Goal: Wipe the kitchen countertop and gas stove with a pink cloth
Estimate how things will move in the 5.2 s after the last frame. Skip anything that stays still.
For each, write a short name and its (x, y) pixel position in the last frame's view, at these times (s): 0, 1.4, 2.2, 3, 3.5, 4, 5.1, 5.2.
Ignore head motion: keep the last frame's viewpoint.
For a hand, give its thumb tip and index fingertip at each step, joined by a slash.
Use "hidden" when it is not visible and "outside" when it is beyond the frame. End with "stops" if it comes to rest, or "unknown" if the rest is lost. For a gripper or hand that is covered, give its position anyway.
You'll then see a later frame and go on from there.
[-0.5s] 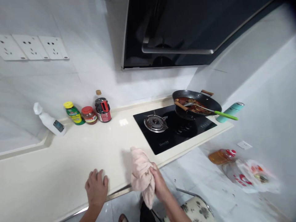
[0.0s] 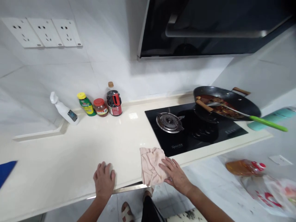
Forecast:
pink cloth: (153, 165) (51, 202) (150, 157) (134, 112) (102, 130) (59, 175) (116, 162) (109, 160)
left hand: (112, 170)/(110, 165) outside (87, 178)/(86, 173) unknown
right hand: (168, 177)/(159, 166) (63, 218)/(50, 217) (148, 170)/(150, 162) (129, 117)/(132, 113) (96, 140)/(98, 132) (58, 186)/(60, 179) (118, 174)/(113, 166) (109, 171)/(105, 162)

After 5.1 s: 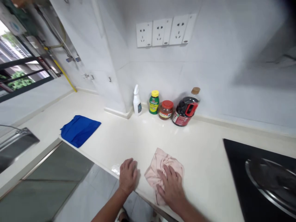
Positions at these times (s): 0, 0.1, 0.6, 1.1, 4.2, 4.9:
pink cloth: (163, 171) (156, 164) (114, 153) (97, 152) outside outside
left hand: (134, 169)/(135, 162) (133, 171)/(134, 163) (90, 201)/(95, 195) (65, 199)/(72, 196) outside outside
right hand: (160, 184)/(158, 172) (153, 174)/(151, 162) (108, 162)/(109, 154) (89, 164)/(89, 157) outside outside

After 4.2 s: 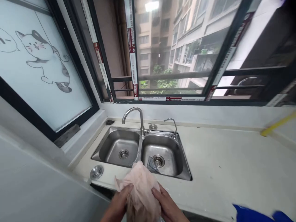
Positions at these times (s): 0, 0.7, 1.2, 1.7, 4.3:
pink cloth: (140, 190) (116, 138) (121, 137) (126, 136) (124, 139)
metal faucet lever: (147, 131) (145, 130) (148, 131) (145, 130) (138, 127)
left hand: (130, 187)/(132, 186) (112, 132)/(116, 132) unknown
right hand: (153, 189)/(146, 182) (143, 132)/(146, 133) (148, 133)/(149, 131) (143, 132)/(146, 128) (123, 128)/(122, 130)

